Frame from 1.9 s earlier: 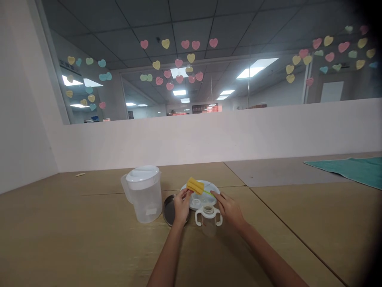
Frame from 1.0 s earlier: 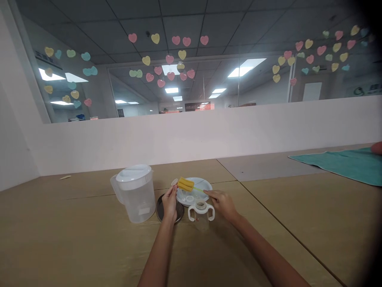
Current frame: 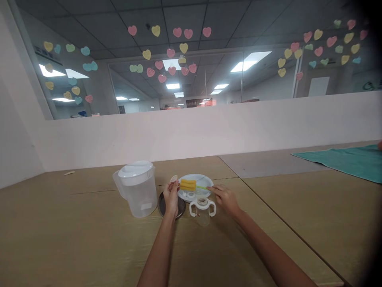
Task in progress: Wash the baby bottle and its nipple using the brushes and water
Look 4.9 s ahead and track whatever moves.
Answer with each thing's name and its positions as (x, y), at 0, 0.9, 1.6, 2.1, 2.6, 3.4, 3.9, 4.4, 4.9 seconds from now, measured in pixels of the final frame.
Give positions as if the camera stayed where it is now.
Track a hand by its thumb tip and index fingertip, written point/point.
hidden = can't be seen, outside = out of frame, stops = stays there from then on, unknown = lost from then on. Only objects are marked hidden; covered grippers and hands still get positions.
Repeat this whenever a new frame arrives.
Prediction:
yellow sponge brush with green handle: (195, 187) (202, 182) (205, 183) (204, 181) (198, 184) (196, 190) (204, 180) (204, 182) (210, 178)
clear nipple with weighted straw: (174, 180) (170, 198) (163, 202) stops
left hand: (177, 181)/(175, 182) (168, 198)/(170, 193) (186, 190)/(190, 190) (189, 190)/(188, 185) (183, 190)/(181, 180) unknown
right hand: (218, 193)/(206, 188) (222, 192)/(212, 185) (223, 191)/(213, 185) (223, 191)/(214, 185) (221, 191)/(209, 186) (221, 191)/(209, 189) (225, 186)/(216, 183) (224, 187)/(216, 183) (228, 186)/(221, 180)

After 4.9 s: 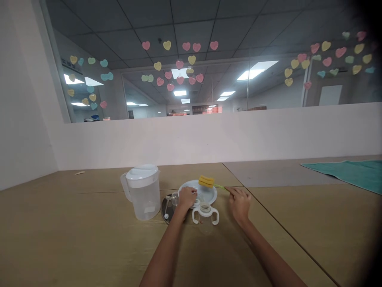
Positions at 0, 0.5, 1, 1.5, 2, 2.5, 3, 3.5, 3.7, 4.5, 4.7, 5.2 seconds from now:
yellow sponge brush with green handle: (214, 184) (213, 183) (209, 182) (204, 182) (201, 187) (204, 186) (203, 186) (200, 191) (205, 184) stops
clear bottle cap: hidden (191, 192) (184, 192) (185, 193) (183, 193) (183, 194) (183, 194) (183, 195) (183, 195) (175, 199) stops
left hand: (195, 194)/(197, 193) (197, 193)/(196, 193) (189, 189)/(189, 189) (189, 192)/(183, 183) (187, 191)/(180, 183) (186, 192)/(180, 184) (187, 193)/(181, 185) (188, 194)/(182, 185) (188, 194)/(183, 188) (176, 199)/(178, 199) (182, 192)/(183, 191) (196, 199)/(199, 200)
right hand: (232, 193)/(225, 188) (232, 194)/(224, 188) (229, 195)/(220, 188) (227, 200)/(214, 190) (225, 200)/(213, 192) (225, 200)/(213, 193) (226, 201)/(213, 193) (225, 201)/(212, 195) (225, 198)/(215, 192) stops

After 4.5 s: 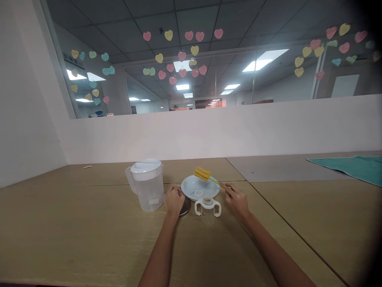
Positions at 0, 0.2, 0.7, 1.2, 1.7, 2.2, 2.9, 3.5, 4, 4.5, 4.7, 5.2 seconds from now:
yellow sponge brush with green handle: (209, 177) (209, 176) (209, 178) (209, 178) (210, 176) (204, 187) (208, 182) stops
white screw ring: (199, 193) (199, 193) (198, 193) (197, 193) (193, 187) (184, 181) (181, 192) (179, 203) stops
left hand: (179, 192)/(181, 192) (185, 185)/(186, 184) (198, 192)/(202, 193) (200, 193)/(201, 191) (194, 188)/(192, 182) (184, 183)/(182, 179) (184, 199)/(182, 188) (198, 199)/(198, 191) (222, 211)/(214, 201) (220, 211)/(209, 194) (217, 209)/(210, 193) (221, 216)/(213, 195)
right hand: (229, 191)/(219, 184) (229, 190)/(220, 183) (228, 190)/(219, 184) (228, 191)/(219, 184) (229, 191)/(220, 185) (226, 195)/(216, 191) (229, 193)/(219, 188) stops

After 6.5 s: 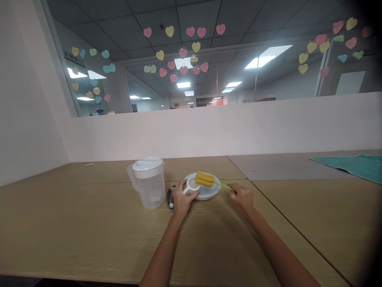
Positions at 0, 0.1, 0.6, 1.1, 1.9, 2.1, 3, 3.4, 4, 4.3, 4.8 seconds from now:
yellow sponge brush with green handle: (214, 182) (214, 183) (214, 186) (207, 189) (233, 177) (232, 178) (214, 197) (210, 197) stops
clear baby bottle with white handles: (188, 191) (186, 190) (186, 190) (188, 189) (181, 185) (183, 185) (211, 206) stops
left hand: (197, 192)/(188, 181) (194, 191)/(187, 181) (189, 189)/(189, 181) (189, 189)/(193, 180) (183, 186)/(185, 178) (190, 185)/(180, 177) (217, 216)/(209, 192) (213, 215)/(205, 192) (176, 200)/(178, 197) (175, 198)/(175, 197) (172, 195)/(174, 197)
right hand: (237, 190)/(228, 186) (237, 189)/(230, 188) (238, 189)/(236, 192) (233, 190)/(231, 194) (245, 191)/(244, 187) (242, 192)/(242, 189) (224, 200)/(224, 192) (223, 200)/(223, 190) (229, 185)/(227, 181) (207, 181)/(203, 181) (205, 181)/(202, 183)

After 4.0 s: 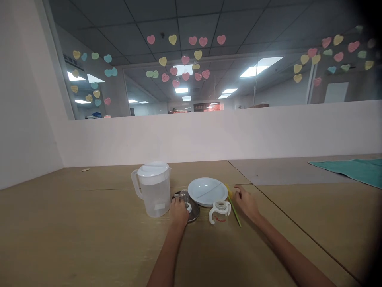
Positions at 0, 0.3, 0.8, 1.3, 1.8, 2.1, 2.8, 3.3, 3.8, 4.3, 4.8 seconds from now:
clear nipple with weighted straw: hidden hidden hidden (190, 186) (198, 192) (199, 192) (201, 194) (201, 192) (200, 193) (198, 193) (201, 195)
thin wire straw brush: (208, 191) (208, 191) (208, 188) (205, 155) (208, 169) (204, 181) hidden hidden hidden hidden hidden
left hand: (183, 207)/(184, 203) (181, 204)/(181, 204) (179, 202)/(180, 203) (191, 185)/(192, 183) (199, 193)/(200, 192) (200, 193)/(202, 193) (204, 193)/(205, 191) (203, 195)/(205, 197) (205, 194)/(206, 198) (202, 191)/(205, 190) (202, 195)/(204, 198)
right hand: (237, 191)/(234, 187) (214, 187)/(210, 186) (212, 186)/(208, 188) (215, 163)/(210, 163) (206, 177)/(205, 178) (203, 185)/(201, 185) (206, 190)/(203, 192) (200, 184)/(205, 195) (200, 189)/(205, 196) (198, 186)/(202, 190) (198, 187)/(203, 192)

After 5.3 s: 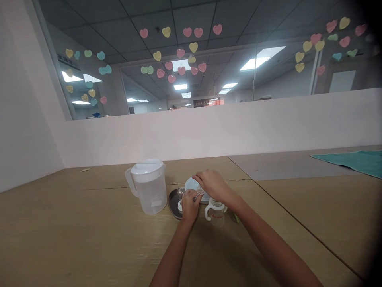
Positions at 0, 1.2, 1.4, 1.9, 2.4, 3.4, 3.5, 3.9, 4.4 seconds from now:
clear nipple with weighted straw: (199, 192) (198, 193) (196, 190) (195, 190) (206, 186) (205, 179) (204, 182) (210, 186) (204, 188)
white screw ring: (181, 206) (181, 206) (181, 206) (181, 206) (181, 206) (185, 197) (186, 195) (188, 184) (199, 186)
left hand: (201, 193)/(203, 195) (200, 192)/(201, 190) (198, 189)/(201, 190) (199, 190)/(200, 190) (180, 194)/(184, 193) (181, 196)/(184, 194) (182, 196)/(185, 192) (185, 189)/(186, 185) (196, 194)/(198, 189)
right hand: (194, 176)/(200, 183) (215, 170)/(214, 173) (221, 178)/(220, 178) (196, 191)/(196, 191) (207, 188)/(206, 190) (209, 180)/(205, 184) (208, 182)/(204, 184) (217, 190)/(207, 189) (204, 198)/(196, 182)

